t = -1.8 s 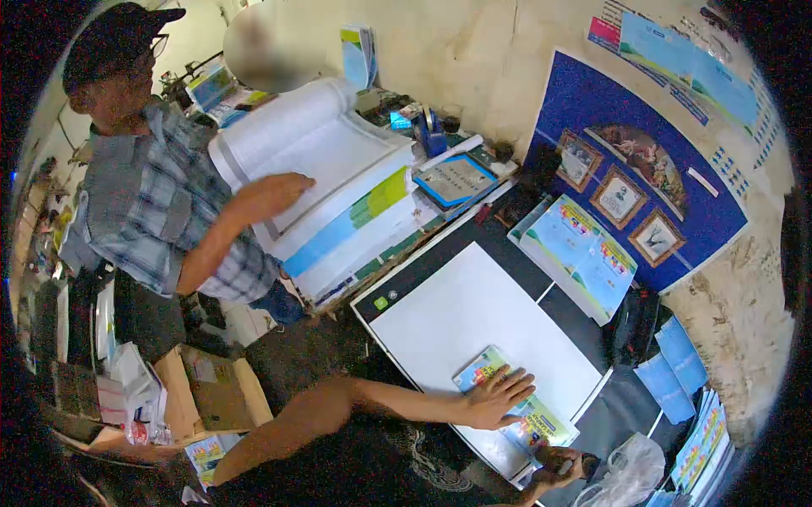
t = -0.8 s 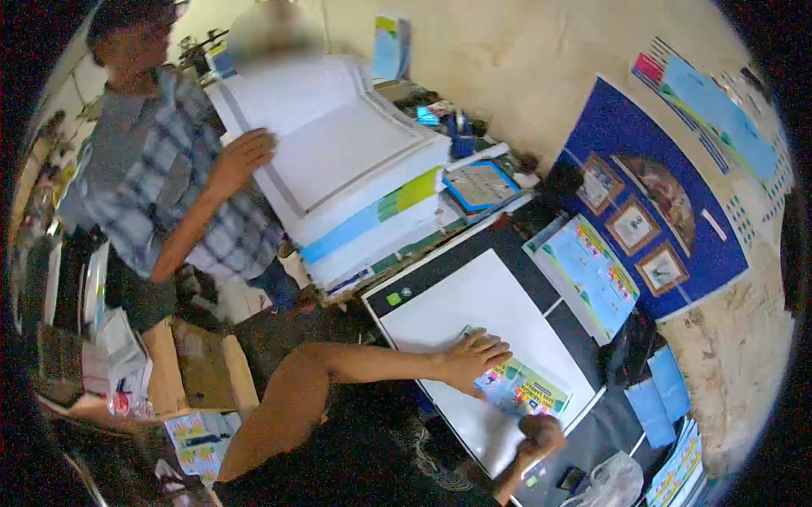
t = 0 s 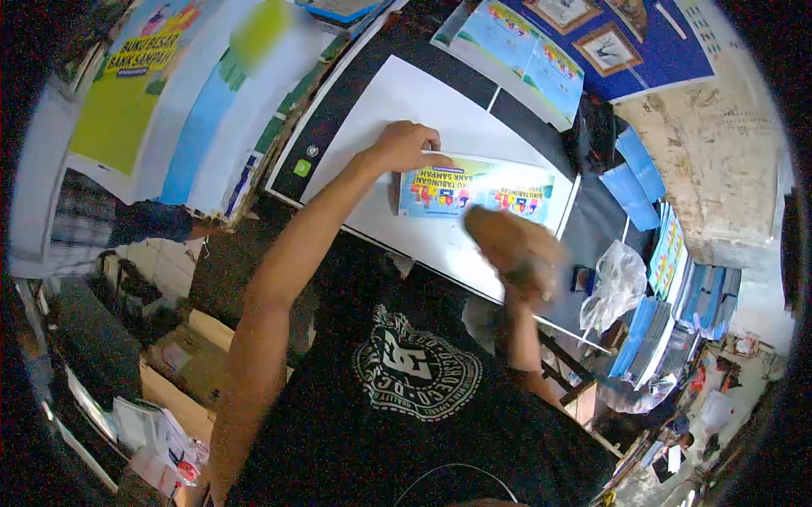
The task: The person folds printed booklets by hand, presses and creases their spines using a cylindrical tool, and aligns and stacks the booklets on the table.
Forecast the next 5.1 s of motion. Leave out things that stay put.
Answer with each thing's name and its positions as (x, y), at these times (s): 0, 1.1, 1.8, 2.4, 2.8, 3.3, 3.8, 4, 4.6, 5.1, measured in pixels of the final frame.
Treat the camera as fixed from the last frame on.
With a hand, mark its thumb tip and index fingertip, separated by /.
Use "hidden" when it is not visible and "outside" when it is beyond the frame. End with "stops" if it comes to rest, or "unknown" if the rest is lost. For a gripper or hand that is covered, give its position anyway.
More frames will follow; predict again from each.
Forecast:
stack of folded colorful booklets: (475, 191) (472, 194) (484, 191) (473, 183) (474, 184) (475, 183) (502, 182) (501, 184) (507, 188) (513, 191)
brown cylindrical creasing tool: (505, 247) (499, 224) (582, 262) (576, 246) (545, 222) (540, 216) (491, 207) (516, 215) (580, 227) (598, 214)
left hand: (451, 170)/(430, 154) (447, 169)/(440, 139) (446, 172)/(430, 140) (482, 187)/(492, 151) (478, 187)/(481, 158) (474, 183)/(478, 156) (443, 181)/(451, 144) (441, 179)/(449, 147) (447, 173)/(451, 147) (450, 172)/(449, 148)
right hand: (482, 257)/(475, 244) (529, 229)/(496, 218) (529, 260)/(538, 244) (599, 265)/(573, 240) (572, 226)/(556, 214) (557, 214)/(543, 213) (514, 209)/(501, 210) (534, 202)/(513, 206) (608, 236)/(581, 219) (620, 210)/(609, 206)

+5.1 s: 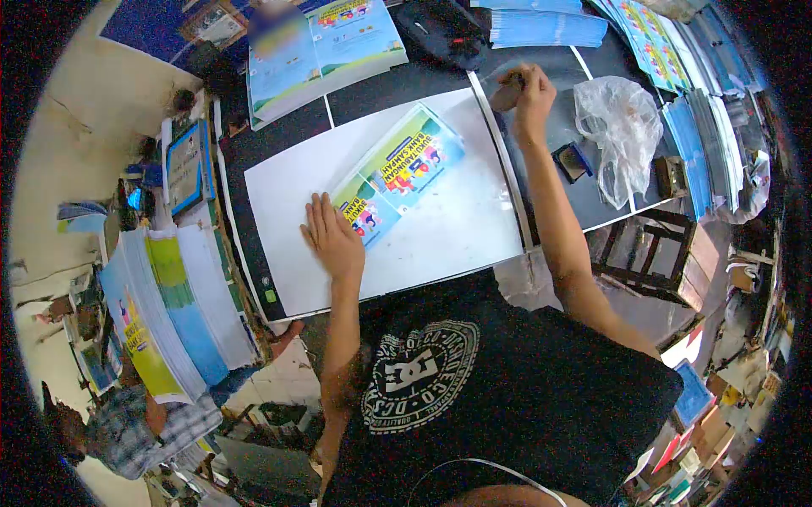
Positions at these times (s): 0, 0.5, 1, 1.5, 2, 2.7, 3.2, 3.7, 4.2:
stack of folded colorful booklets: (391, 177) (370, 190) (366, 208) (361, 221) (380, 218) (313, 169) (344, 194) (358, 188) (370, 185)
left hand: (340, 212)/(324, 196) (323, 286)/(314, 269) (322, 276)/(300, 269) (308, 282)/(299, 264) (382, 196)/(345, 178) (348, 229)/(306, 218) (348, 265)/(287, 261) (364, 267)/(314, 251) (367, 264)/(291, 248)
right hand: (519, 67)/(506, 76) (478, 136)/(474, 117) (453, 183)/(466, 149) (455, 182)/(465, 148) (430, 219)/(404, 245) (346, 193)/(335, 179) (402, 197)/(379, 166) (424, 174)/(387, 168) (398, 195)/(377, 176)

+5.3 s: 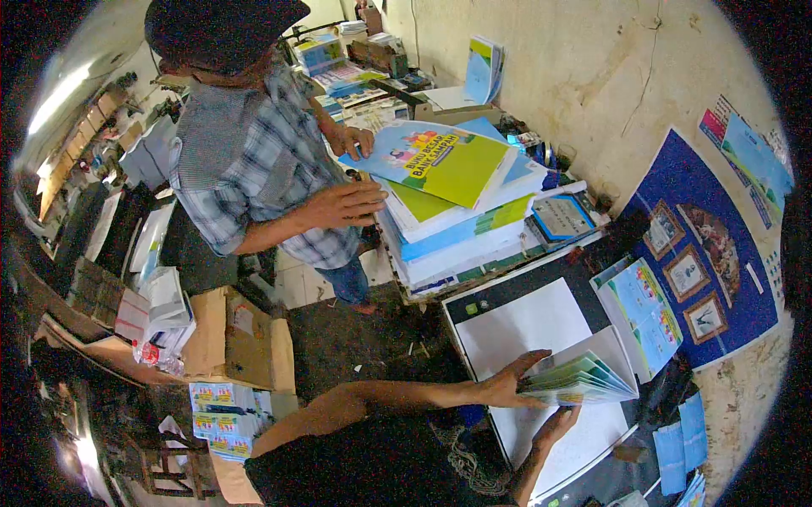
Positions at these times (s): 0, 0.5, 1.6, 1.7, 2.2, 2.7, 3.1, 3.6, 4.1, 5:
stack of folded colorful booklets: (581, 376) (569, 376) (571, 393) (576, 390) (575, 392) (588, 375) (544, 390) (553, 382) (541, 371) (537, 376)
left hand: (540, 407)/(547, 352) (509, 383)/(523, 343) (521, 401)/(537, 379) (521, 401)/(537, 386) (549, 414)/(575, 376) (569, 418)/(578, 377) (550, 390)/(546, 393) (553, 363)/(552, 376) (533, 355)/(534, 367) (531, 359)/(528, 363)
right hand: (567, 411)/(574, 386) (639, 452)/(653, 413) (559, 409)/(582, 398) (558, 408)/(579, 398) (563, 415)/(574, 401) (561, 399)/(561, 388) (560, 404)/(552, 404) (563, 396)/(550, 393) (555, 382)/(549, 393) outside

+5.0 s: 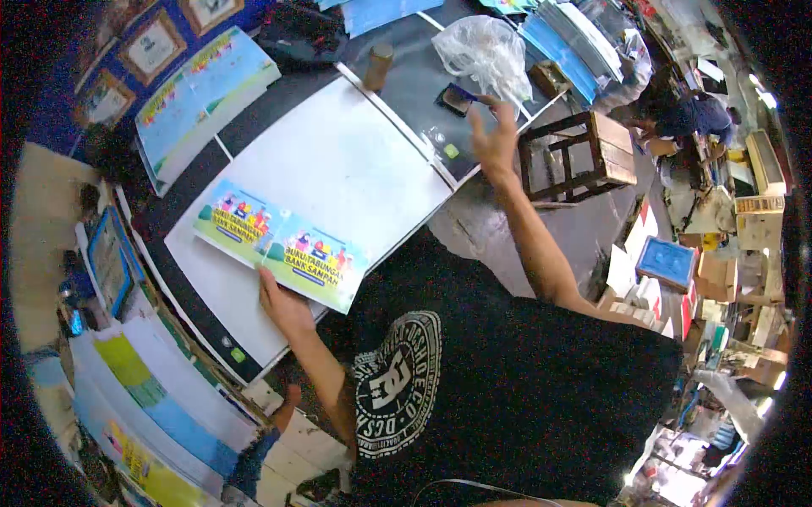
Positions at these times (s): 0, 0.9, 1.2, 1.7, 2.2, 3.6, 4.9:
stack of folded colorful booklets: (279, 243) (281, 246) (272, 249) (272, 256) (264, 259) (279, 269) (266, 263)
left hand: (259, 270)/(267, 258) (266, 266)/(275, 253) (248, 260)/(263, 251) (245, 284)/(263, 261) (247, 296)/(263, 272) (255, 294)/(270, 272) (241, 305)/(257, 282)
right hand: (464, 113)/(475, 99) (417, 125)/(415, 119) (304, 180)/(317, 186) (275, 247)/(294, 252) (273, 247)/(289, 250) (292, 246)/(304, 248) (291, 216)/(296, 219)

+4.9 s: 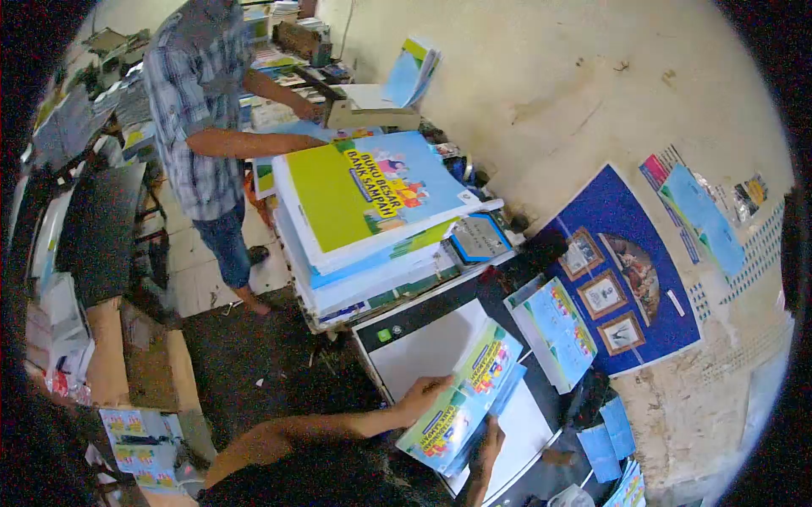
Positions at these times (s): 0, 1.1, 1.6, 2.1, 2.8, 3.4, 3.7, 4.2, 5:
stack of folded colorful booklets: (466, 397) (462, 387) (472, 402) (471, 401) (485, 404) (478, 413) (475, 410) (463, 402) (460, 399)
left hand: (453, 377)/(458, 389) (439, 358)/(447, 366) (458, 377)/(465, 386) (458, 376)/(466, 383) (440, 350)/(443, 355) (472, 390)/(469, 400) (465, 386)/(471, 396) (424, 358)/(433, 365) (424, 364)/(435, 371)
right hand: (491, 418)/(481, 416) (483, 398)/(477, 397) (486, 406)/(472, 409) (483, 404)/(475, 400) (500, 415)/(504, 406) (497, 415)/(494, 407) (493, 413)/(478, 408) (481, 420)/(493, 406) (475, 420)/(486, 411)

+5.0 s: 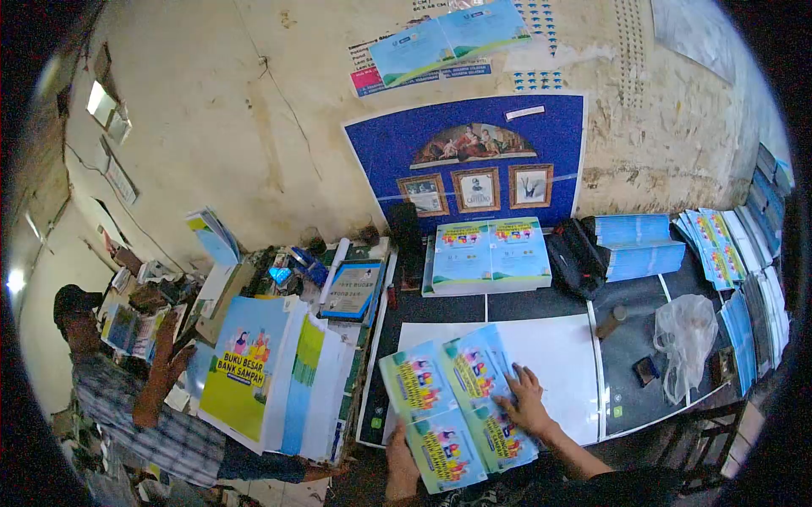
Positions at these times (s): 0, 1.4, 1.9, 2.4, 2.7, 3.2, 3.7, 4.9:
stack of folded colorful booklets: (463, 404) (482, 400) (463, 409) (479, 404) (478, 406) (465, 404) (474, 408) (464, 404)
left hand: (402, 419)/(421, 411) (452, 408)/(474, 409) (415, 421)/(432, 417) (451, 407)/(468, 401) (443, 409)/(462, 404) (423, 414)/(439, 408) (438, 411)/(456, 408) (392, 420)/(404, 412)

